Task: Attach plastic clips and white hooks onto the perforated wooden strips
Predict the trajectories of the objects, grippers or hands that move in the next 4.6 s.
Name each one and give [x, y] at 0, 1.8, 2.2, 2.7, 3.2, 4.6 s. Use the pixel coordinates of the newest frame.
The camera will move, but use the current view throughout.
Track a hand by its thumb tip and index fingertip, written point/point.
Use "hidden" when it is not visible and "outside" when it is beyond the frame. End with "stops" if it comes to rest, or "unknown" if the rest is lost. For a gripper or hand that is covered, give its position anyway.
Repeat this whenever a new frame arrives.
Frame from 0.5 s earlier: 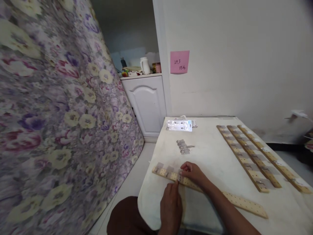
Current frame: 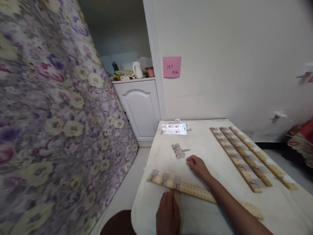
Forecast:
clear adhesive hook: [185, 151] [189, 152] [198, 171] [200, 191] [191, 189] [191, 189]
left hand: [173, 200]/[177, 195] [173, 200]/[177, 195] [175, 201]/[178, 196] [190, 209]/[191, 201] [187, 211]/[190, 197] [188, 211]/[191, 194]
right hand: [189, 162]/[187, 162] [194, 151]/[192, 154] [203, 168]/[202, 170] [200, 184]/[195, 183] [190, 182]/[187, 183] [192, 181]/[189, 181]

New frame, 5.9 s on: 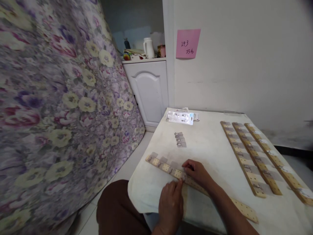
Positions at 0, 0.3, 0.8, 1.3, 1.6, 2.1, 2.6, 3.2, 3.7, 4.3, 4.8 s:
clear adhesive hook: [181, 145] [181, 145] [181, 145] [181, 145] [181, 145] [180, 144] [180, 144] [203, 174] [202, 185] stops
left hand: [176, 195]/[183, 180] [176, 195]/[183, 181] [177, 193]/[183, 180] [176, 194]/[182, 180] [175, 194]/[181, 180] [174, 194]/[181, 188] unknown
right hand: [186, 169]/[184, 169] [186, 169]/[184, 169] [185, 175]/[183, 169] [184, 175]/[182, 167] [188, 166]/[186, 166] [185, 146]/[186, 144] [184, 145]/[186, 144] [207, 172]/[204, 171] [202, 177]/[196, 177] [200, 176]/[196, 173] [200, 175]/[196, 172]

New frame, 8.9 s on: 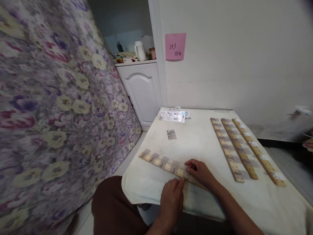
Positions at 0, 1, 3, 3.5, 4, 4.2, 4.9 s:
clear adhesive hook: [172, 138] [172, 138] [166, 136] [178, 138] [199, 159] [203, 169] [211, 188]
right hand: [189, 169]/[186, 166] [187, 173]/[185, 165] [167, 140]/[164, 136] [183, 140]/[180, 141] [199, 164]/[199, 160] [204, 173]/[205, 174] [217, 181]/[209, 180]

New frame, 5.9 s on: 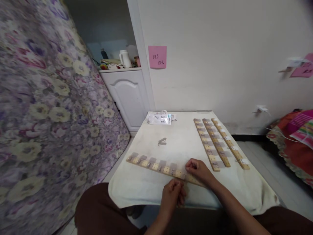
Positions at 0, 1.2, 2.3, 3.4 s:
left hand: [182, 182]/[183, 188] [178, 195]/[183, 180] stops

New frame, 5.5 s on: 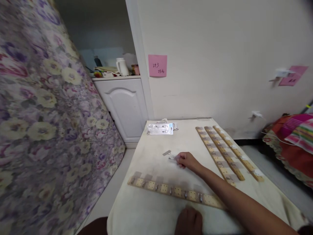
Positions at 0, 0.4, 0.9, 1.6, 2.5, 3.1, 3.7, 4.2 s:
clear adhesive hook: [173, 159] [213, 189] [225, 201] [219, 197] stops
right hand: [179, 161]/[177, 162] [213, 181]/[215, 184] [221, 192]/[221, 194] [217, 188]/[216, 191] [219, 189]/[217, 191] [218, 193]/[217, 192] stops

